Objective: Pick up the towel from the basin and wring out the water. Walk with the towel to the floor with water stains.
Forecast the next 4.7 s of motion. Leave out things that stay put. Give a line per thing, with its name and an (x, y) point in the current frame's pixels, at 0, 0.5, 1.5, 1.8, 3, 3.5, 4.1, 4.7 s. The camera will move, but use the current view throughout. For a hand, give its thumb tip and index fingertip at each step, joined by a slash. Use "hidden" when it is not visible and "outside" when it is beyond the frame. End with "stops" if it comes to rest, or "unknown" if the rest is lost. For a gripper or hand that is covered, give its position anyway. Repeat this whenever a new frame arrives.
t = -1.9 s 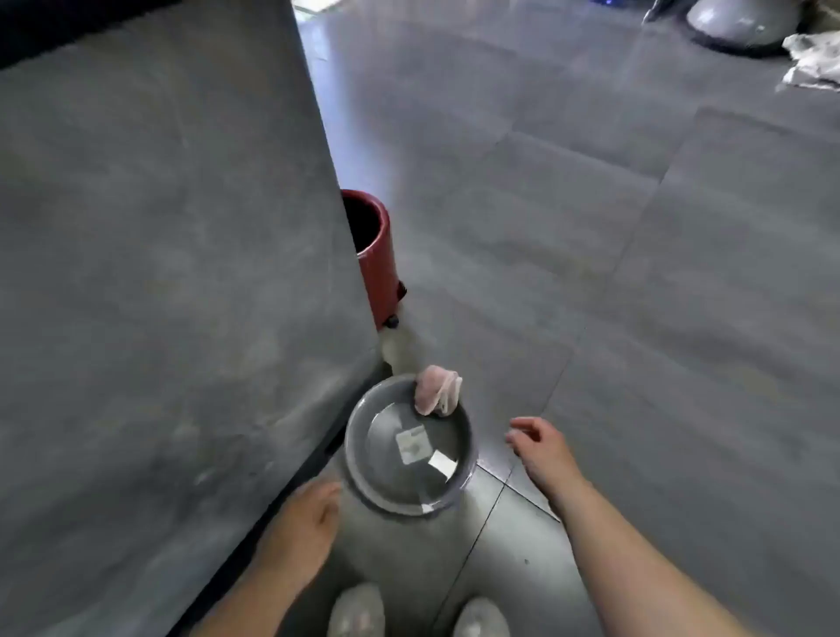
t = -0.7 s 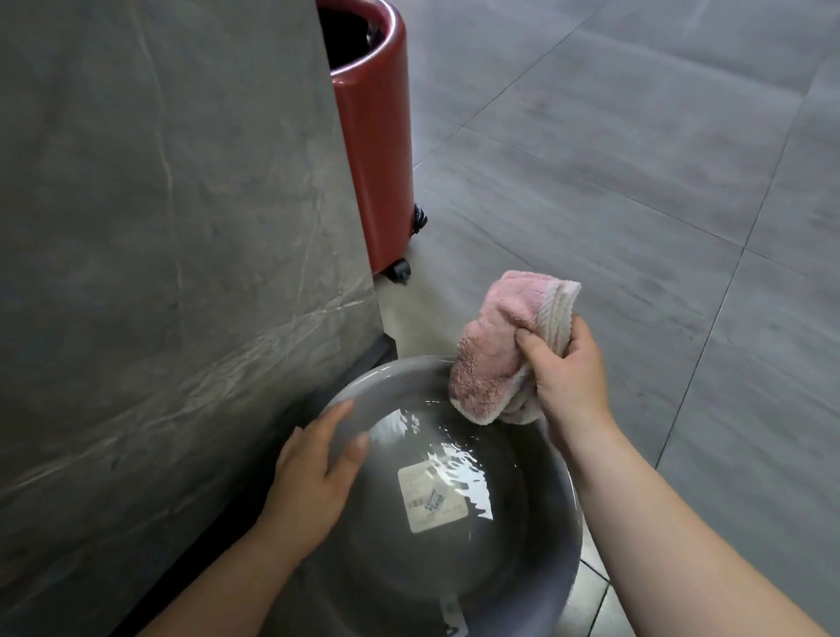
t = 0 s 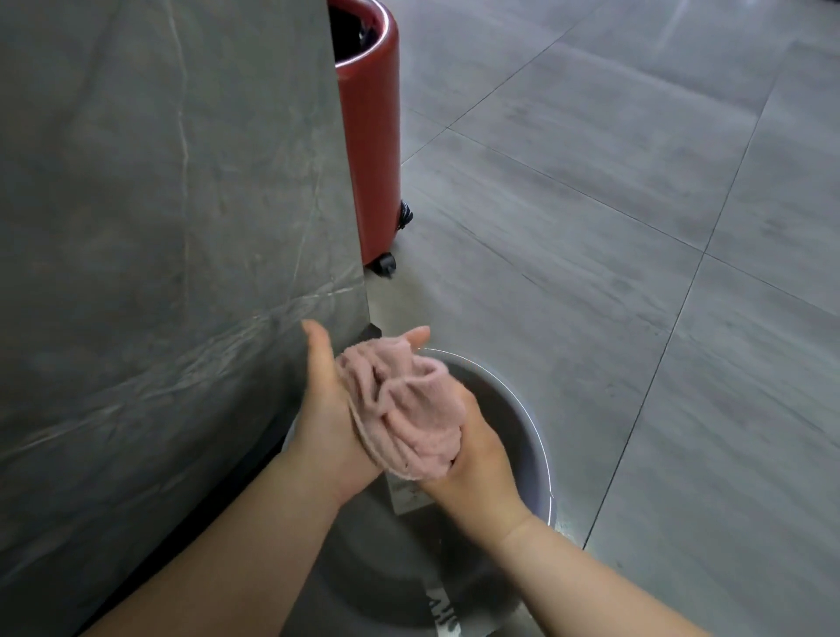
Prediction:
pink towel with white trim: (403, 405) (404, 497) (411, 453) (411, 442) (434, 478) (447, 453) hidden hidden
left hand: (314, 320)/(419, 336) (443, 507)/(417, 521) (414, 372)/(430, 409) (395, 347)/(419, 377) (422, 510)/(420, 463) (420, 449)/(435, 380) unknown
right hand: (381, 456)/(405, 371) (433, 421)/(406, 406) (422, 450)/(419, 438) (405, 452)/(416, 422) (433, 471)/(434, 457) (452, 473)/(462, 479) unknown

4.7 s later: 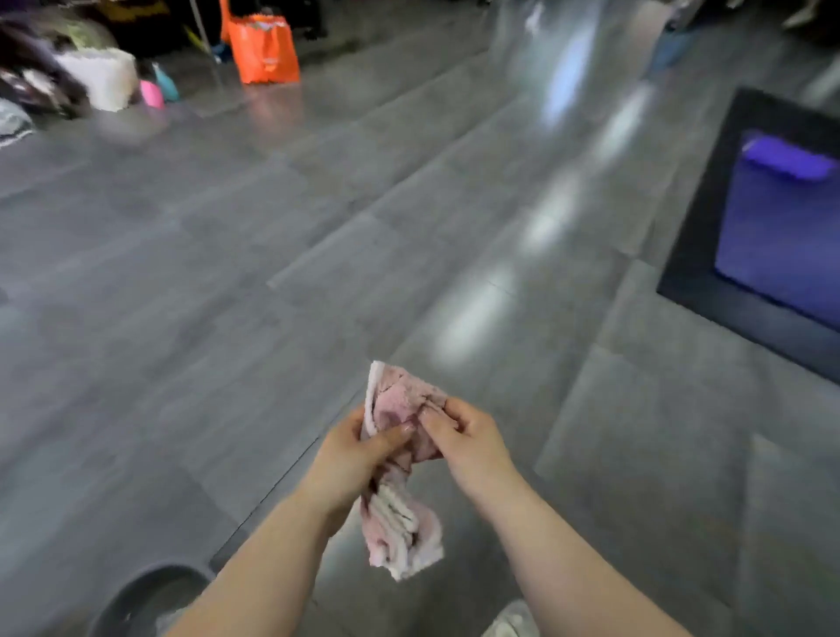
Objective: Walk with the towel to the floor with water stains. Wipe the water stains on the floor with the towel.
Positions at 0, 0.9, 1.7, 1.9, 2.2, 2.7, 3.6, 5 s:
pink towel with white trim: (398, 466) outside outside outside outside outside (778, 455) (743, 518)
left hand: (423, 428)/(419, 418) outside outside outside outside outside (794, 554)/(771, 555) (775, 564)/(752, 582)
right hand: (416, 415)/(408, 422) outside outside outside outside outside (790, 467)/(769, 458) (763, 535)/(725, 527)

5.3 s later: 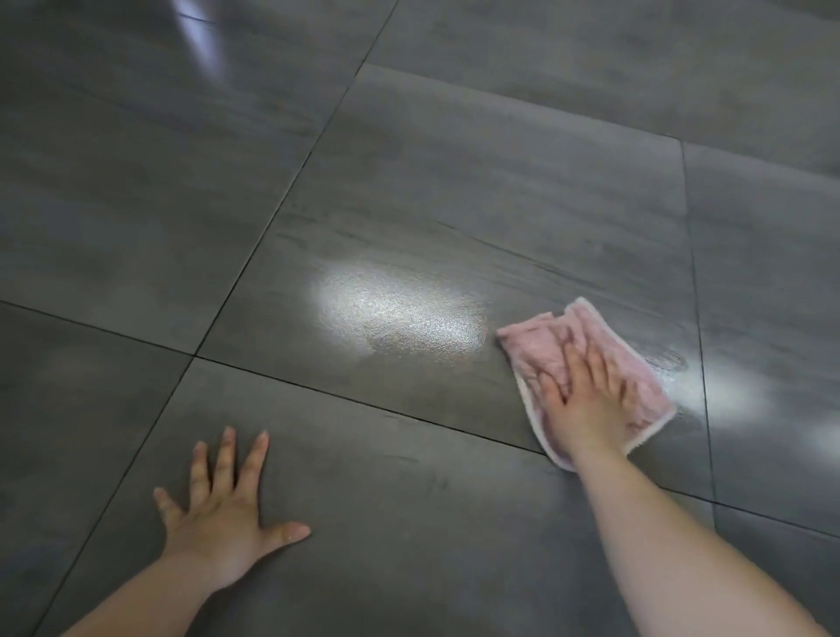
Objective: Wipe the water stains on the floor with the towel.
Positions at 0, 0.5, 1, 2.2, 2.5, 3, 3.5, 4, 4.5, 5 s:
pink towel with white trim: (585, 378) (466, 452) (578, 449) (586, 391) (472, 425) (247, 505) (520, 429) (655, 434) (423, 439) (458, 427)
left hand: (317, 516)/(257, 422) (361, 509)/(294, 426) (409, 512)/(353, 417) (323, 473)/(254, 407) (305, 481)/(271, 404) (161, 623)/(112, 514) (171, 610)/(116, 508) (314, 519)/(283, 422) stops
right hand: (538, 367)/(566, 329) (444, 475)/(447, 449) (522, 470)/(553, 414) (537, 369)/(589, 355) (442, 471)/(443, 416) (216, 556)/(218, 509) (462, 432)/(505, 389) (606, 425)/(640, 385) (399, 487)/(399, 436) (444, 474)/(428, 443)

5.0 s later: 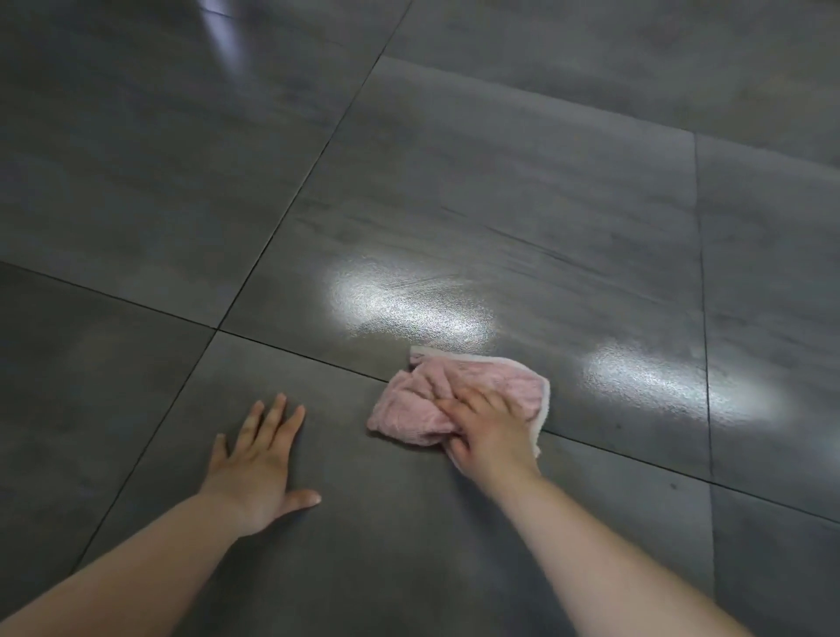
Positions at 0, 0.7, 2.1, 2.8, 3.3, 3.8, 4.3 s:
pink towel with white trim: (462, 401) hidden hidden outside outside (398, 6) outside

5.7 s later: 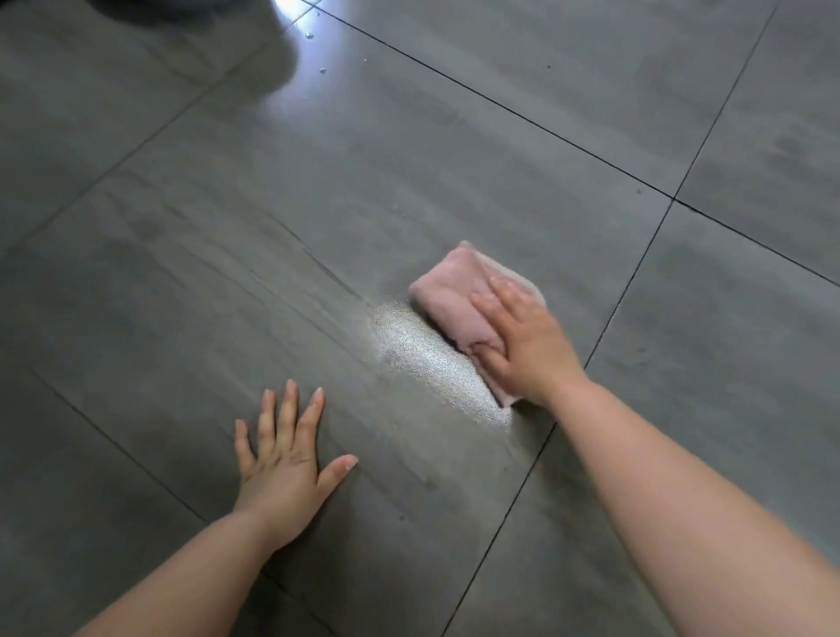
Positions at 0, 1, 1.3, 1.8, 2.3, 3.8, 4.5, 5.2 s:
pink towel with white trim: (475, 313) (596, 433) (579, 464) (473, 445) (441, 315) outside outside outside
left hand: (354, 434)/(311, 376) (351, 440)/(312, 377) (379, 488)/(342, 390) (383, 515)/(356, 401) (379, 517)/(363, 395) (652, 580)/(639, 457) (671, 600)/(649, 456) (533, 496)/(531, 398)
right hand: (466, 344)/(470, 287) (545, 456)/(586, 406) (570, 492)/(572, 451) (489, 494)/(476, 436) (431, 348)/(438, 291) outside outside (824, 564)/outside

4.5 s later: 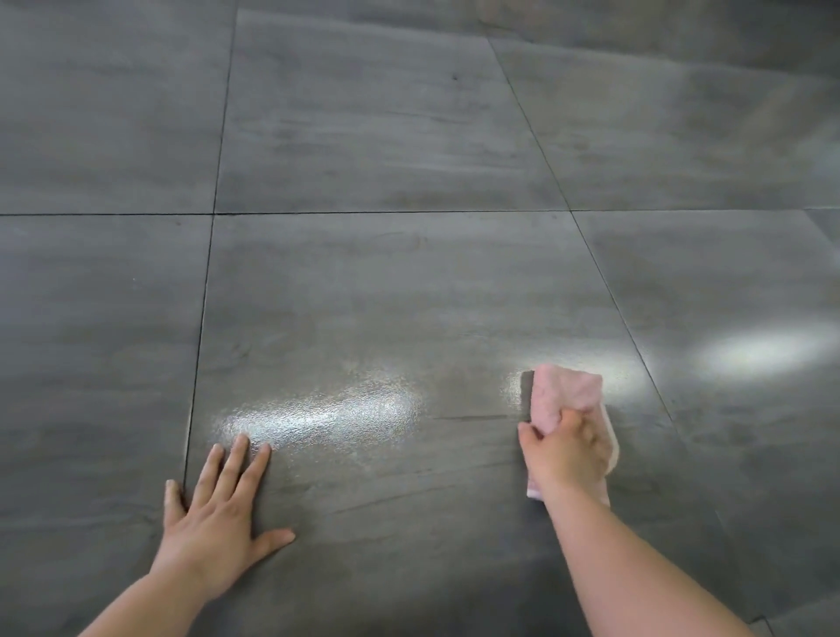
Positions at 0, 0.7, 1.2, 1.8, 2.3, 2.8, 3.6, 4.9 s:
pink towel with white trim: (568, 420) (454, 399) (502, 422) hidden hidden hidden outside (445, 74)
left hand: (315, 516)/(255, 425) (180, 537)/(131, 459) (70, 584)/(53, 519) unknown
right hand: (530, 426)/(568, 418) (407, 399)/(452, 371) (489, 417)/(491, 417) unknown

